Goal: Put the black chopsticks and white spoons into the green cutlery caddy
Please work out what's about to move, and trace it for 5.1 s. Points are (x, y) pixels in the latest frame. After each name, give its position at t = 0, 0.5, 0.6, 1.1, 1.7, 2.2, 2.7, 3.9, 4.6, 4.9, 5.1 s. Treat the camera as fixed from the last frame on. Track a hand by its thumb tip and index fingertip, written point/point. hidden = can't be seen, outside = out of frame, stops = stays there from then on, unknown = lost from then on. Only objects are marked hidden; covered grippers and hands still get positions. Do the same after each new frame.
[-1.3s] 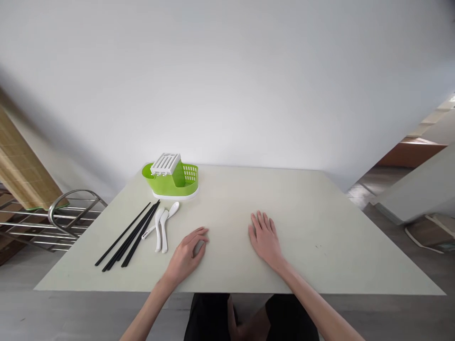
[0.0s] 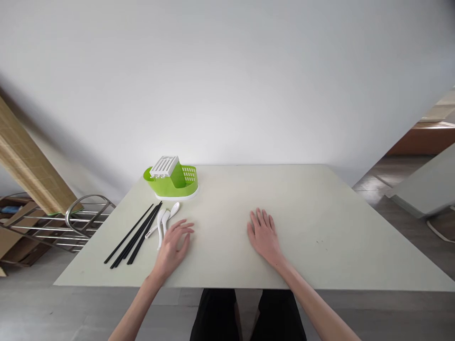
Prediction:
bunch of white spoons: (163, 220) (168, 219) (169, 218) (183, 218) (241, 216) (261, 228) (261, 228) (261, 228) (261, 226) (268, 226) (272, 226)
pair of black chopsticks: (131, 234) (131, 234) (131, 234) (131, 234) (131, 234) (131, 234) (131, 234) (199, 217) (228, 222) (222, 239) (222, 239)
pair of black chopsticks: (136, 237) (136, 237) (136, 237) (136, 237) (136, 237) (136, 237) (136, 237) (201, 217) (230, 222) (224, 242) (224, 242)
pair of black chopsticks: (144, 235) (144, 235) (144, 235) (144, 235) (144, 235) (144, 235) (144, 235) (203, 216) (232, 222) (227, 241) (227, 241)
left hand: (189, 236)/(194, 234) (174, 226)/(166, 211) (176, 227)/(169, 211) (188, 228)/(188, 214) (249, 230)/(248, 212) (248, 248)/(244, 223) (229, 245)/(229, 225) (197, 238)/(201, 222) (233, 242)/(233, 224) (217, 221)/(217, 206) (194, 193)/(193, 180)
right hand: (249, 224)/(252, 213) (250, 225)/(251, 213) (250, 225)/(250, 213) (252, 225)/(250, 214) (282, 236)/(281, 222) (287, 233)/(282, 224) (288, 234)/(284, 226) (282, 240)/(280, 231) (263, 245)/(257, 233) (272, 243)/(265, 231) (275, 244)/(268, 231)

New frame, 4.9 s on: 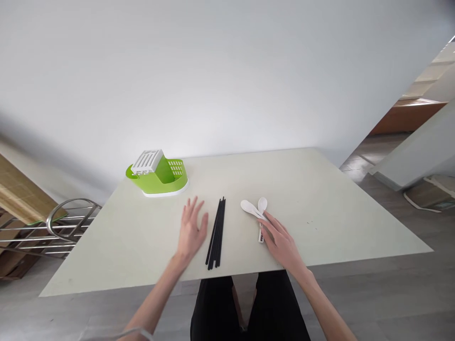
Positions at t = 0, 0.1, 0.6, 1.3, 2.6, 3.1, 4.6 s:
green cutlery caddy: (158, 176) (158, 176) (166, 174) (226, 167) (232, 171) stops
bunch of white spoons: (259, 214) (263, 214) (272, 214) stops
pair of black chopsticks: (213, 234) (213, 234) (213, 234) (213, 234) (213, 234) (209, 233) (179, 212)
left hand: (206, 215)/(206, 200) (179, 189)/(177, 175) (162, 168)/(159, 156) (231, 155)/(228, 147) (210, 241)/(204, 217) (207, 240)/(204, 221) (169, 222)/(167, 229)
right hand: (263, 230)/(256, 220) (266, 231)/(259, 220) (276, 231)/(269, 222) (274, 230)/(268, 222) (271, 235)/(273, 215) (272, 233)/(275, 215) (282, 226)/(281, 215)

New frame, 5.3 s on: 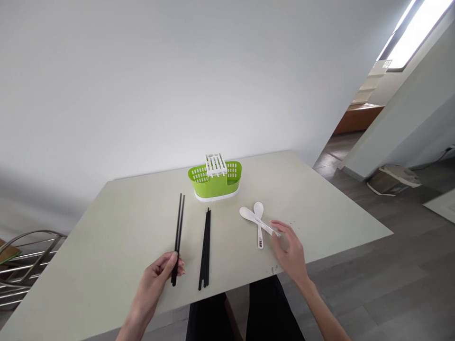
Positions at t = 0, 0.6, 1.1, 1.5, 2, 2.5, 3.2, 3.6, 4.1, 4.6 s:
pair of black chopsticks: (178, 239) (230, 266) (233, 268) (232, 270) (232, 272) (233, 272) (228, 262) (230, 243) (232, 238) (226, 243)
left hand: (178, 255)/(182, 266) (221, 283)/(219, 304) (218, 287)/(218, 306) (217, 291)/(213, 310) (218, 293)/(213, 313) (217, 289)/(213, 309) (215, 278)/(213, 294) (205, 254)/(213, 268) (201, 257)/(209, 251) (194, 264)/(202, 257)
right hand: (274, 235)/(270, 228) (231, 249)/(225, 264) (232, 254)/(226, 272) (229, 258)/(226, 276) (228, 258)/(227, 279) (231, 258)/(228, 280) (241, 246)/(240, 253) (246, 226)/(246, 233) (249, 222)/(248, 227) (250, 223)/(246, 229)

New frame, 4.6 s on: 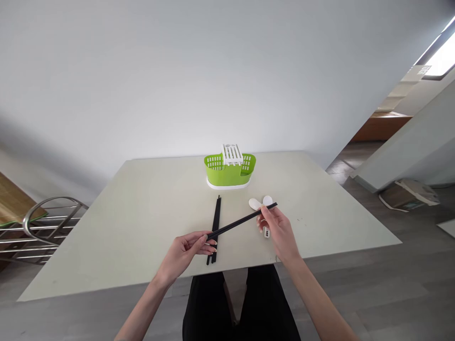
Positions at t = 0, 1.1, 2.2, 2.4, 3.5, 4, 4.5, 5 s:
pair of black chopsticks: (237, 223) (235, 217) (216, 150) stops
pair of black chopsticks: (214, 224) (214, 224) (214, 224) (214, 224) (214, 224) (214, 224) (207, 229) (205, 217)
left hand: (207, 237)/(212, 233) (206, 248)/(211, 246) (166, 201)/(158, 195) (166, 200)/(159, 194) (170, 204)/(165, 196) (210, 231)/(202, 212) (204, 233)/(198, 214) (197, 227)/(195, 225)
right hand: (263, 207)/(258, 213) (258, 195)/(256, 203) (215, 134)/(221, 140) (213, 140)/(218, 145) (250, 214)/(246, 211) (290, 213)/(288, 214) stops

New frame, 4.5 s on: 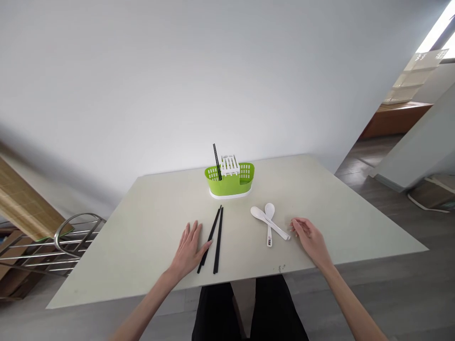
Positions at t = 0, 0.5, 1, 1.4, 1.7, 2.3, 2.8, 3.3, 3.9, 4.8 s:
pair of black chopsticks: (210, 239) (207, 227) (187, 219) (186, 216) (190, 220) (191, 235) (192, 233) (192, 228) (172, 199) (208, 161)
left hand: (208, 243)/(202, 224) (200, 237)/(199, 236) (183, 229)/(181, 235) (190, 223)/(193, 222) (198, 227)/(204, 230) (184, 222)/(191, 220) (187, 223)/(194, 222) (188, 221)/(195, 221) (165, 193)/(170, 193) (210, 158)/(208, 161)
right hand: (294, 222)/(292, 223) (294, 222)/(291, 223) (297, 221)/(294, 222) (224, 240)/(221, 231) (203, 238)/(198, 245) (210, 247)/(204, 250) (210, 244)/(203, 245) (210, 239)/(205, 240) (257, 218)/(254, 228) (296, 210)/(292, 219)

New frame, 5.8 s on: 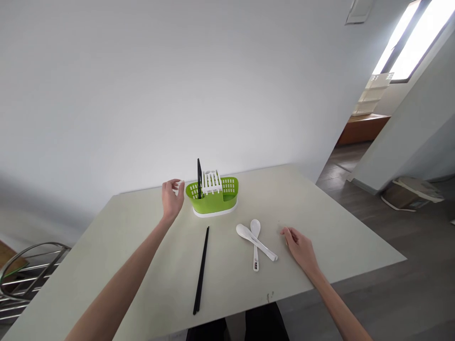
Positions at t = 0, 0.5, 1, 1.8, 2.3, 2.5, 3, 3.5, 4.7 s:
pair of black chopsticks: (202, 270) (202, 270) (184, 245) (188, 272) (195, 285) (200, 283) (161, 194) (187, 176) (195, 179)
left hand: (184, 183)/(182, 182) (204, 258)/(199, 258) (175, 262)/(178, 266) (188, 270)/(194, 264) (194, 285)/(199, 275) (201, 283)/(204, 276) (165, 192)/(166, 192) (189, 176)/(187, 177) (198, 181)/(195, 183)
right hand: (285, 229)/(282, 237) (287, 231)/(284, 239) (287, 232)/(285, 240) (206, 315)/(193, 309) (217, 327)/(203, 307) (224, 323)/(208, 304) (282, 253)/(276, 233) (295, 234)/(296, 225) (293, 235)/(293, 228)

